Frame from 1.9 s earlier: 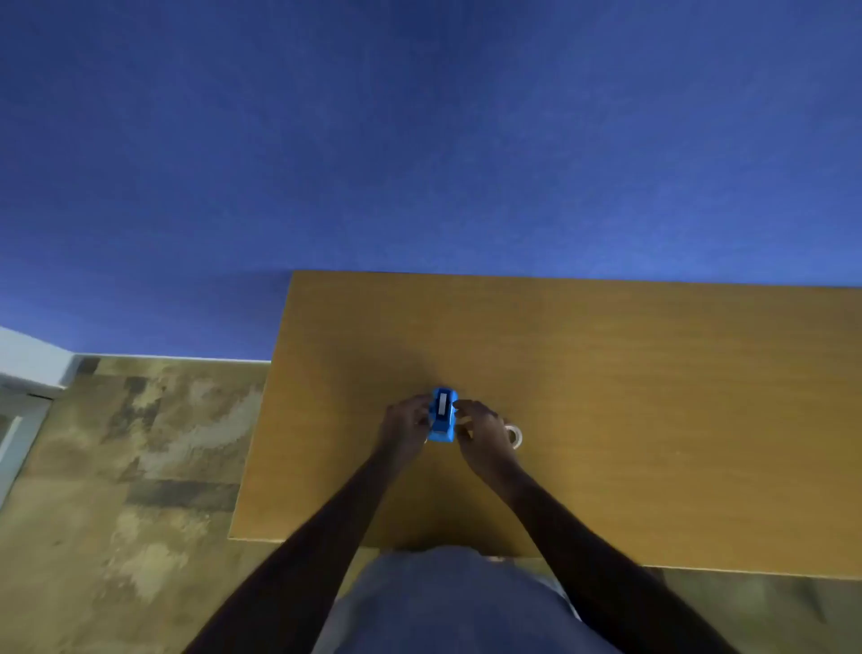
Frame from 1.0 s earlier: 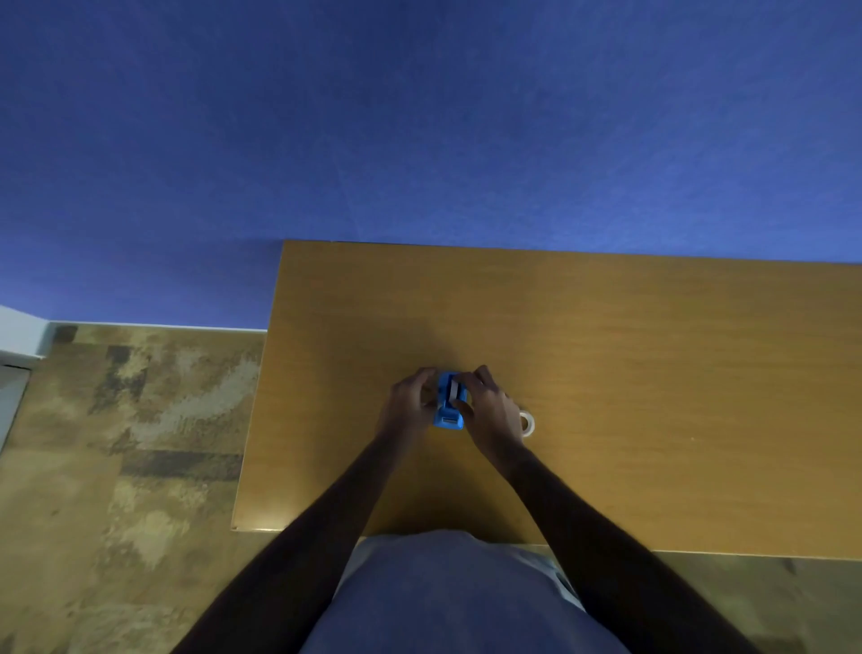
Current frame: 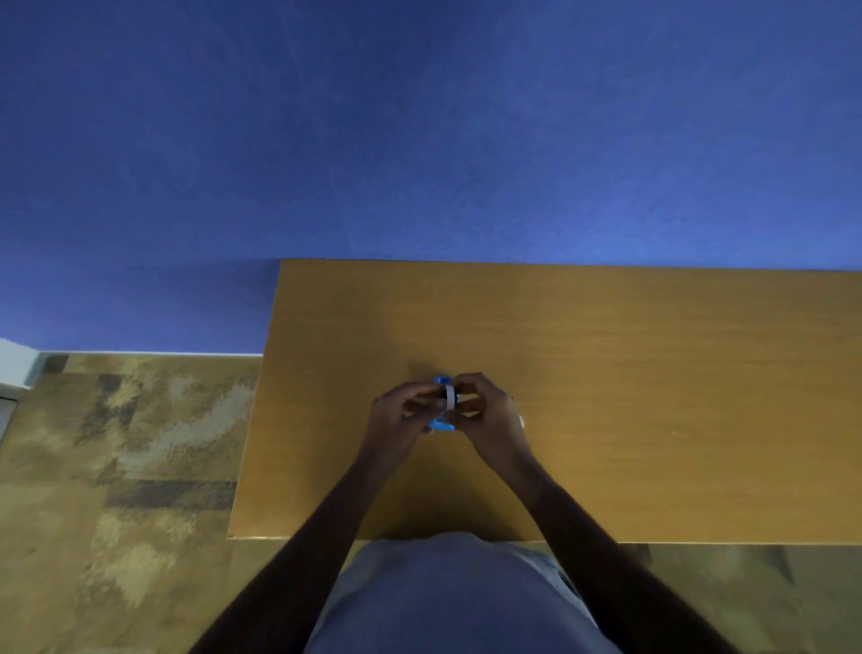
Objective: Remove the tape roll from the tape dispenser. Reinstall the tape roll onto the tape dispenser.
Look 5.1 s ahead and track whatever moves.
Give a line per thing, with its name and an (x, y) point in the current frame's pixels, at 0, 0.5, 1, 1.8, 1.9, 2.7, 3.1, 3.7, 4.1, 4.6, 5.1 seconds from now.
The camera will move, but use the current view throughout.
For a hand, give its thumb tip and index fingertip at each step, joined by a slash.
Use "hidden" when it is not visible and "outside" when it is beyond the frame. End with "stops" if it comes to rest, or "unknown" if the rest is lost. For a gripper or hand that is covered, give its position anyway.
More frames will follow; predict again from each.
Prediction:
white tape roll: (450, 396) (459, 410) (459, 426) (505, 433) (506, 431) (505, 399) (500, 395) (508, 395) (495, 387) (495, 403) (491, 403)
black tape spindle: (454, 398) (465, 411) (465, 427) (512, 434) (513, 432) (511, 400) (513, 396) (519, 396) (554, 411) (545, 432) (544, 430)
left hand: (436, 402)/(442, 386) (446, 423)/(452, 405) (445, 437)/(449, 415) (496, 440)/(505, 416) (503, 450)/(508, 419) (503, 417)/(503, 393) (494, 409)/(509, 401) (505, 411)/(496, 359) (497, 399)/(495, 376) (494, 403)/(501, 393) (489, 402)/(495, 388)
right hand: (447, 419)/(453, 388) (457, 428)/(464, 413) (462, 448)/(462, 427) (518, 445)/(510, 429) (520, 442)/(512, 426) (518, 416)/(513, 398) (519, 407)/(513, 388) (526, 406)/(516, 389) (559, 420)/(559, 407) (555, 446)/(551, 431) (560, 448)/(555, 422)

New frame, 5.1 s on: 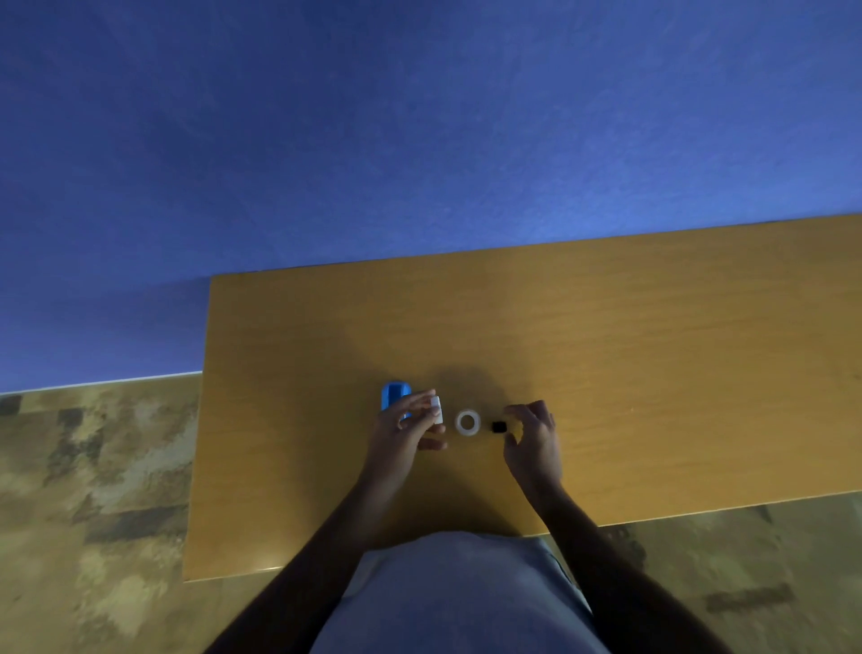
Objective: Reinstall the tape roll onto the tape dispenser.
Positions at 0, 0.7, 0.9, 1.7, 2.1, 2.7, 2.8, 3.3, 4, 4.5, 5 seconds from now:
white tape roll: (467, 422) (471, 420) (473, 420) (478, 412) (444, 414) (423, 430) (425, 434) (405, 447) (344, 474) (331, 477) (308, 482)
black tape spindle: (498, 427) (498, 427) (498, 427) (498, 427) (498, 427) (488, 439) (482, 446) (422, 453) (366, 473) (354, 479) (329, 478)
left hand: (434, 410)/(437, 395) (443, 415)/(448, 406) (445, 416)/(451, 404) (472, 416)/(472, 411) (444, 417)/(435, 423) (430, 446)/(419, 445) (432, 452)/(418, 447) (413, 486)/(400, 430) (336, 530)/(333, 445) (318, 534)/(317, 446) (289, 543)/(294, 449)
right hand: (515, 443)/(509, 416) (469, 435)/(469, 405) (471, 438)/(473, 405) (471, 432)/(485, 405) (504, 449)/(505, 415) (490, 451)/(499, 450) (484, 451)/(494, 456) (430, 467)/(417, 442) (372, 490)/(363, 459) (355, 500)/(349, 477) (341, 495)/(323, 471)

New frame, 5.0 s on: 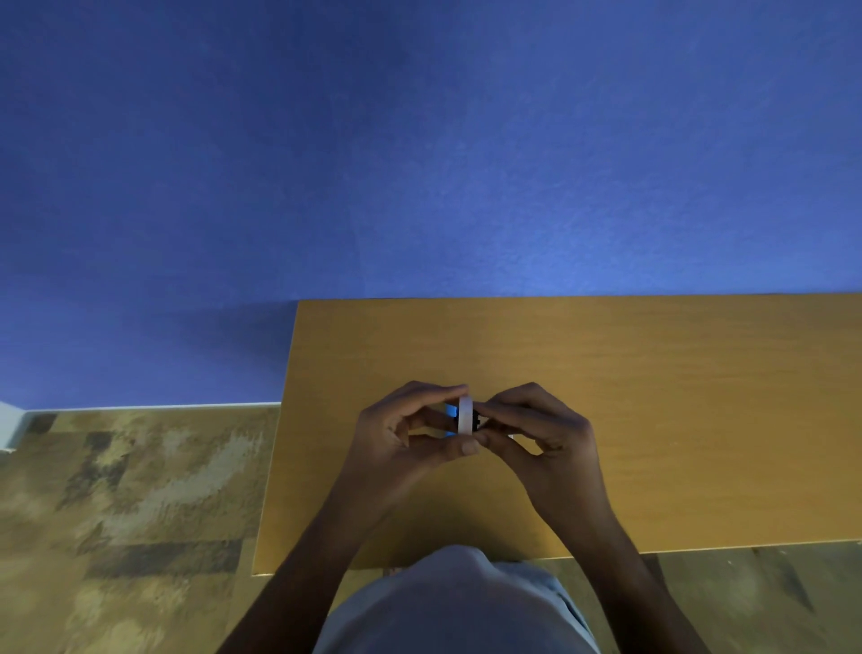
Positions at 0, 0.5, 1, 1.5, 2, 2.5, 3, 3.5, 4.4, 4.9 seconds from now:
black tape spindle: (474, 419) (466, 405) (459, 404) (464, 398) (466, 408) (462, 408) (460, 409) (461, 410) (461, 410) hidden
left hand: (475, 440)/(462, 383) (454, 428)/(453, 388) (443, 414)/(449, 400) (450, 405)/(454, 405) (442, 400)/(444, 406) (442, 410)/(444, 410) (445, 411)/(448, 403) (446, 418)/(458, 400) (458, 420)/(462, 396) (459, 422)/(460, 402)
right hand: (481, 436)/(475, 408) (482, 424)/(481, 398) (479, 417)/(478, 402) (463, 426)/(475, 388) (467, 430)/(472, 399) (466, 426)/(467, 397) (463, 427)/(465, 396) (464, 423)/(466, 400) (467, 426)/(470, 412) (467, 414)/(468, 415)

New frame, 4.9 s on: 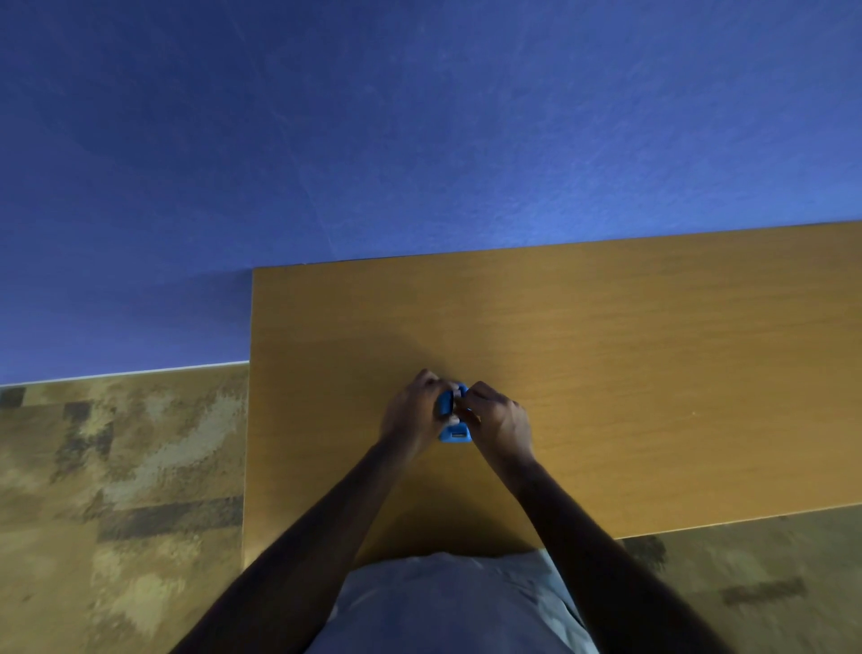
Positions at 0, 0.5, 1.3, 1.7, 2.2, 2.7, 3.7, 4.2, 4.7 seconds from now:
left hand: (454, 416)/(454, 391) (449, 417)/(453, 386) (449, 440)/(445, 383) (454, 441)/(446, 383) (457, 440)/(446, 381) (454, 442)/(443, 383) (439, 427)/(444, 385) (449, 440)/(437, 412) (464, 443)/(440, 431)
right hand: (463, 408)/(464, 408) (464, 408)/(462, 405) (473, 426)/(464, 416) (475, 435)/(467, 432) (476, 444)/(471, 447) (475, 453)/(468, 450) (479, 458)/(473, 459) (486, 476)/(485, 481) (503, 497)/(505, 499)

